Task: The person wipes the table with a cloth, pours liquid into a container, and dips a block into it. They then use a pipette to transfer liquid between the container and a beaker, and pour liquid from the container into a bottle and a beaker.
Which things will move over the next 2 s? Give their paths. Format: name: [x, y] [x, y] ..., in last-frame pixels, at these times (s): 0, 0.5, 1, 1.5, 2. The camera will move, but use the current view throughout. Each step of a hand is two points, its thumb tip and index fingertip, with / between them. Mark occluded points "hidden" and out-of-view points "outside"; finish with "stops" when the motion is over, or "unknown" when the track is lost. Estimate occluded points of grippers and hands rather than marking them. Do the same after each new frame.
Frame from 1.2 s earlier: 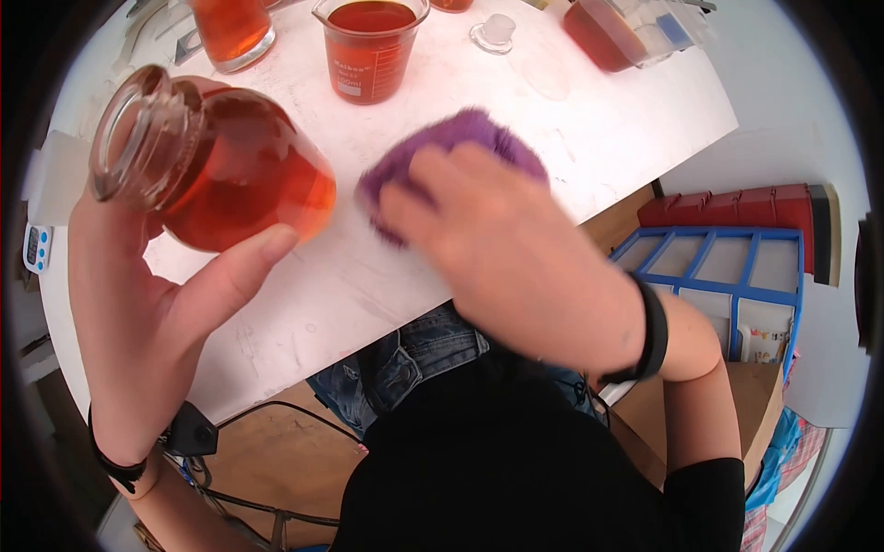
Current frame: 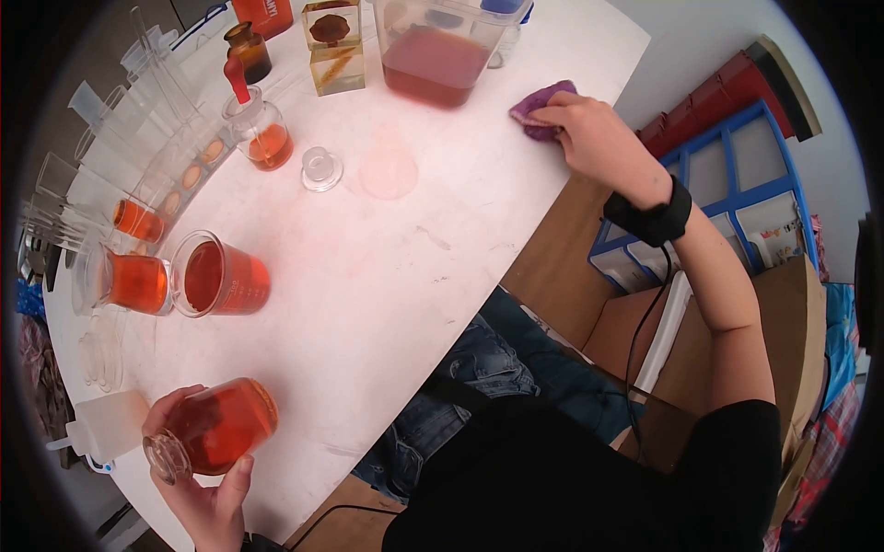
glass bottle of red liquid: [215, 429] [205, 422] [205, 421] [202, 423] [194, 410]
purple cloth: [543, 109] [492, 224] [534, 186] [417, 308] [580, 52]
left hand: [246, 454]/[181, 393] [225, 443]/[167, 387] [223, 442]/[165, 387] [226, 446]/[160, 390] [230, 437]/[166, 380]
right hand: [562, 132]/[532, 118] [506, 284]/[480, 264] [555, 244]/[525, 222] [444, 379]/[424, 365] [600, 52]/[582, 29]

